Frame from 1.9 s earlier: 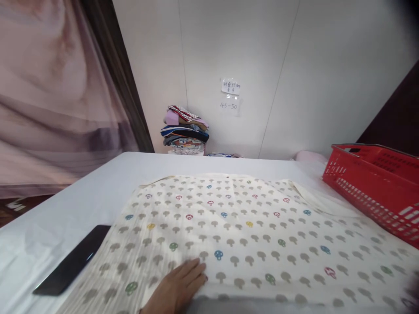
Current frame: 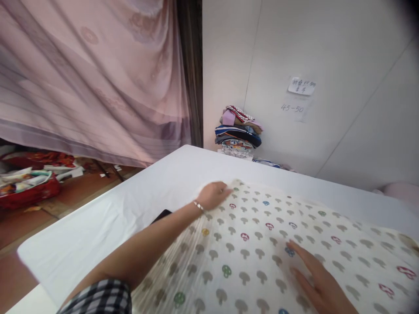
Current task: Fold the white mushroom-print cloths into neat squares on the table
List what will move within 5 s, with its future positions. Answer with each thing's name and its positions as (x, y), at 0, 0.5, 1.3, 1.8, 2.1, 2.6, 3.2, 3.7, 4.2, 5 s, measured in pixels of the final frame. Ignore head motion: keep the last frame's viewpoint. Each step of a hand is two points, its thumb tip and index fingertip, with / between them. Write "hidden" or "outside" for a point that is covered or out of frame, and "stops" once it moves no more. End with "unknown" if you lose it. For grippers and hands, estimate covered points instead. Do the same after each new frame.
white mushroom-print cloth: (291, 253) (292, 257) (293, 257) (305, 273) (307, 271) (307, 275) (291, 272) (289, 269) (287, 262) (283, 251)
left hand: (231, 190)/(225, 196) (213, 184)/(212, 188) (225, 182)/(223, 185) (239, 222)/(243, 226) (246, 230)/(248, 226) (239, 219)/(242, 219) (210, 172)/(210, 173) (205, 165)/(205, 166) (205, 156)/(206, 158) (212, 153)/(213, 156)
right hand: (296, 271)/(290, 243) (260, 257)/(256, 251) (254, 249)/(246, 249) (246, 225)/(247, 234) (248, 226)/(245, 231) (244, 221)/(242, 225) (268, 207)/(266, 207) (282, 194)/(280, 195) (284, 188)/(281, 184) (279, 186)/(275, 184)

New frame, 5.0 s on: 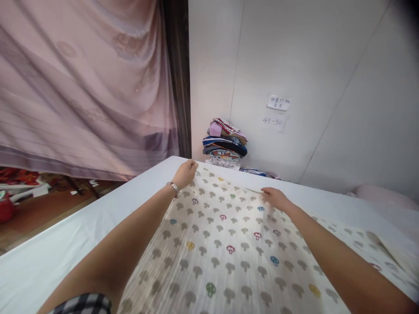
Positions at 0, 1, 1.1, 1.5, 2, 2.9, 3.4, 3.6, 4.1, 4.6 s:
white mushroom-print cloth: (272, 262) (240, 272) (239, 271) (239, 269) (238, 266) (238, 265) (236, 267) (235, 266) (234, 269) (245, 269)
left hand: (197, 165)/(198, 168) (179, 206)/(184, 216) (178, 212)/(182, 223) (172, 207)/(171, 218) (182, 230)/(181, 227) (119, 303)/(139, 275) (113, 302)/outside (108, 306)/outside outside (164, 264)/(163, 242)
right hand: (263, 195)/(259, 193) (215, 171)/(215, 173) (216, 171)/(216, 173) (221, 170)/(222, 173) (219, 166)/(219, 168) (217, 160)/(217, 161) (217, 163)/(217, 166) (219, 165)/(219, 167) (220, 169)/(221, 171) (222, 169)/(224, 170)

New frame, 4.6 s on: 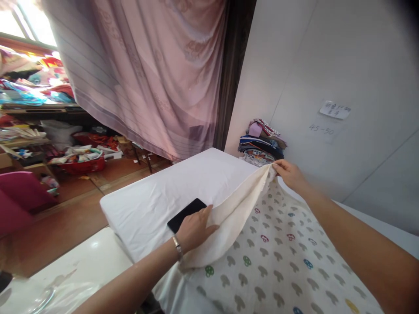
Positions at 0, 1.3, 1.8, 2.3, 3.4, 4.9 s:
white mushroom-print cloth: (285, 250) (275, 248) (275, 248) (275, 247) (278, 251) (275, 249)
left hand: (216, 225)/(213, 209) (175, 256)/(181, 265) (182, 262)/(175, 264) (172, 243)/(157, 259) (169, 255)/(170, 258) (170, 253)/(166, 259)
right hand: (272, 165)/(271, 167) (258, 160)/(258, 162) (257, 161)/(256, 162) (261, 159)/(260, 160) (256, 162)/(254, 164) (238, 186)/(237, 178)

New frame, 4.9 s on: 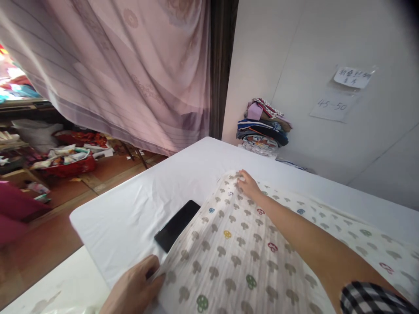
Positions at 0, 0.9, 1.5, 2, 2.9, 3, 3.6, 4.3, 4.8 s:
white mushroom-print cloth: (288, 257) (323, 285) (318, 281) (316, 272) (316, 270) (315, 268) stops
left hand: (160, 275)/(155, 283) (237, 180)/(233, 177) (238, 182)/(232, 175) (238, 182)/(233, 175) (273, 187)/(274, 187) (272, 182)/(271, 183) (271, 183)/(270, 183) (269, 173)/(270, 173) (279, 184)/(282, 178)
right hand: (239, 181)/(237, 172) (337, 214)/(326, 208) (321, 208)/(318, 208) (325, 201)/(321, 202) (299, 190)/(297, 191) (297, 186)/(295, 186) (295, 191)/(294, 191) (298, 181)/(296, 180) (293, 185)/(293, 182)

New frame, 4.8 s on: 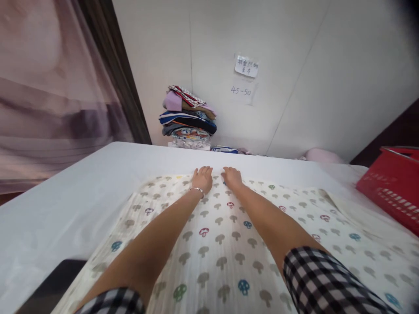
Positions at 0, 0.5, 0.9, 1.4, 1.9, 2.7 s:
white mushroom-print cloth: (250, 241) (248, 239) (243, 238) (238, 237) (253, 237) (236, 236)
left hand: (210, 177)/(213, 170) (222, 185)/(217, 176) (220, 184)/(216, 175) unknown
right hand: (224, 173)/(224, 170) (289, 185)/(285, 184) (327, 197)/(329, 189) (328, 184)/(324, 183) (355, 229)/(342, 226) (336, 183)/(334, 185)

